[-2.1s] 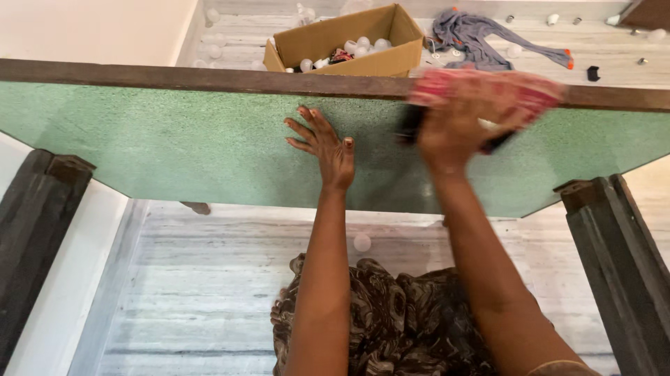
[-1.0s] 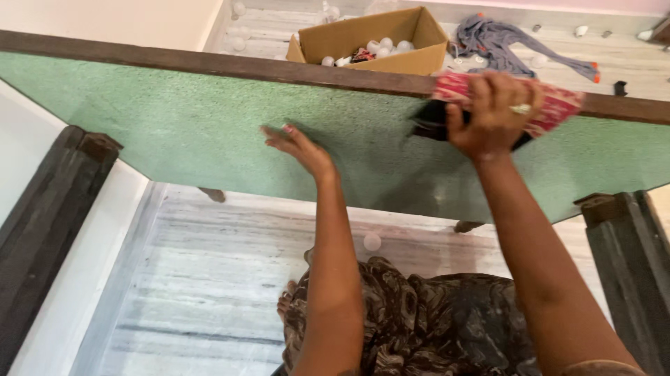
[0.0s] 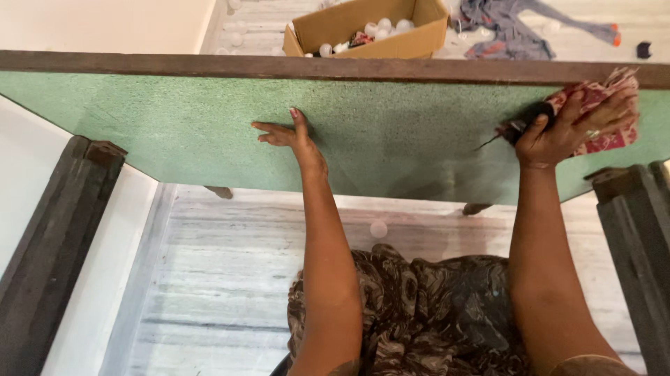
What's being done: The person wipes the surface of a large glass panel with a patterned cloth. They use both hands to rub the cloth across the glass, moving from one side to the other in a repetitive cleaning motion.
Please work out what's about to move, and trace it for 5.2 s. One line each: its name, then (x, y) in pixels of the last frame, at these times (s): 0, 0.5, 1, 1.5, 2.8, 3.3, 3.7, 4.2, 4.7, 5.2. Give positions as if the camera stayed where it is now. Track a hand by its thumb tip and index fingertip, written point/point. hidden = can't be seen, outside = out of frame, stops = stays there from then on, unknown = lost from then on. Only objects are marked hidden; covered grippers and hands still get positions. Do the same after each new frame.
red and black patterned cloth: (576, 117) (540, 107) (597, 132) (648, 134) (523, 109) (517, 95) (649, 85) outside (657, 150) (656, 111)
right hand: (542, 121)/(583, 95) (495, 114)/(527, 94) (592, 119)/(645, 111) outside (467, 114)/(494, 90) (455, 108)/(474, 78) (634, 94)/(653, 65) outside outside (663, 96)/outside

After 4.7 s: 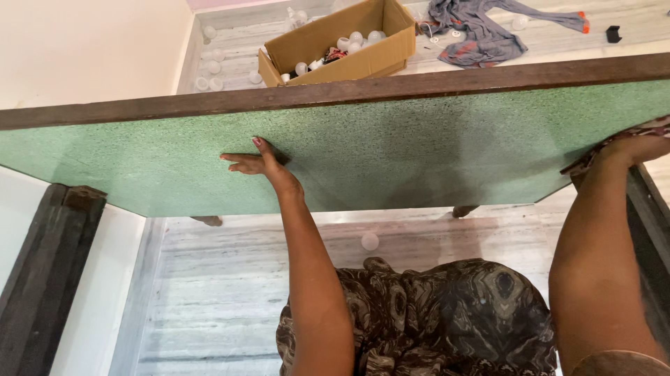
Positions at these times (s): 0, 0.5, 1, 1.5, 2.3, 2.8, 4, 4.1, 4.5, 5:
red and black patterned cloth: (626, 139) (615, 104) (397, 109) (474, 110) (594, 128) (535, 130) (541, 183) (540, 187) (491, 190) (552, 122)
right hand: outside/(661, 95) (619, 89)/(642, 81) (355, 127)/(368, 99) (427, 125)/(443, 99) (609, 116)/(654, 123) (515, 121)/(526, 114) (566, 175)/(559, 177) (557, 178)/(548, 178) (539, 173)/(524, 164) (558, 112)/(586, 115)

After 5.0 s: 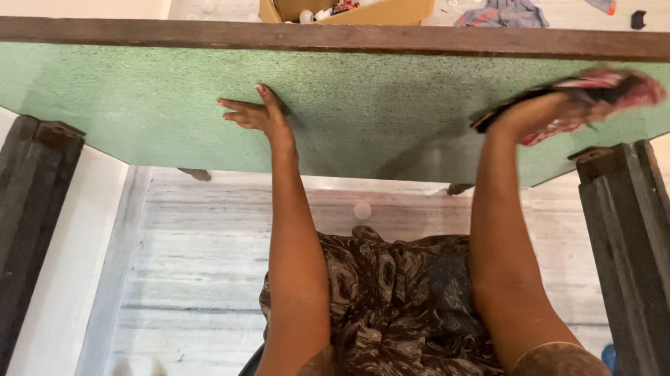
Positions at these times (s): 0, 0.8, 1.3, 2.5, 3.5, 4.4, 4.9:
red and black patterned cloth: (576, 102) (385, 152) (398, 122) (453, 134) (427, 147) (418, 86) (356, 82)
left hand: (261, 88)/(219, 103) (264, 91)/(225, 104) (264, 89)/(225, 101) (267, 86)/(225, 99) (268, 88)/(227, 102) (425, 110)/(436, 84) (353, 90)/(338, 61)
right hand: (586, 91)/(612, 98) (372, 160)/(351, 151) (375, 138)/(364, 120) (437, 158)/(422, 138) (422, 167)/(405, 148) (437, 109)/(443, 80) (414, 106)/(415, 79)

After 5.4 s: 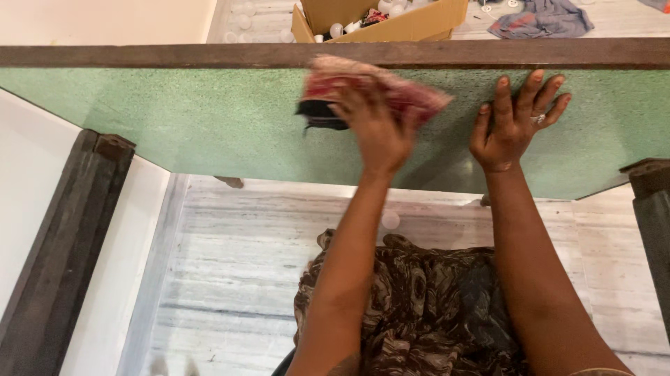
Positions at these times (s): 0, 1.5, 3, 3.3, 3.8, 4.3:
red and black patterned cloth: (368, 96) (343, 100) (449, 102) (417, 100) (442, 91) (422, 108)
left hand: (405, 108)/(363, 80) (376, 101)/(340, 78) (435, 123)/(440, 90) (409, 118)/(396, 85) (435, 117)/(422, 78) (419, 124)/(415, 87)
right hand: (488, 106)/(502, 76) (458, 122)/(476, 96) (460, 112)/(471, 84) (415, 122)/(429, 90) (461, 109)/(491, 78) (433, 127)/(452, 101)

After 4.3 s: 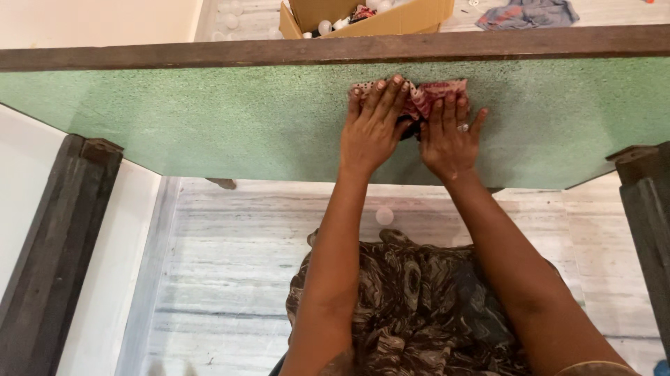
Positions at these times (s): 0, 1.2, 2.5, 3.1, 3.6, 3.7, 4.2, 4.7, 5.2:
red and black patterned cloth: (411, 102) (440, 115) (473, 109) (558, 143) (647, 77) (668, 79) outside (441, 123) (525, 90)
left hand: (410, 119)/(403, 81) (392, 109)/(416, 87) (408, 113)/(411, 81) (409, 114)/(411, 81) (411, 112)/(413, 81) (411, 113)/(413, 81) (411, 114)/(413, 84) (406, 114)/(410, 85) (406, 122)/(410, 85)
right hand: (424, 121)/(441, 94) (399, 131)/(396, 106) (436, 124)/(457, 99) (544, 101)/(609, 95) (622, 79)/outside outside outside (406, 150)/(403, 126) (465, 107)/(501, 82)

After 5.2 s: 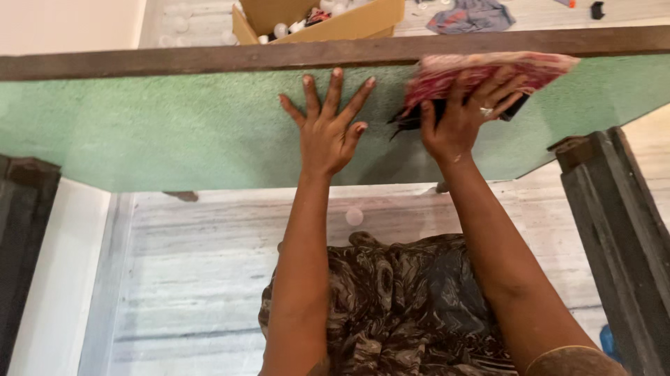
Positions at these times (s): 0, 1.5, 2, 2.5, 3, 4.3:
red and black patterned cloth: (482, 86) (534, 84) (390, 163) (425, 148) (515, 134) (537, 164)
right hand: (427, 104)/(458, 79) (493, 91)/(544, 78) (401, 168)/(369, 168) (439, 176)/(414, 155) (493, 119)/(526, 130) (566, 151)/(551, 158)

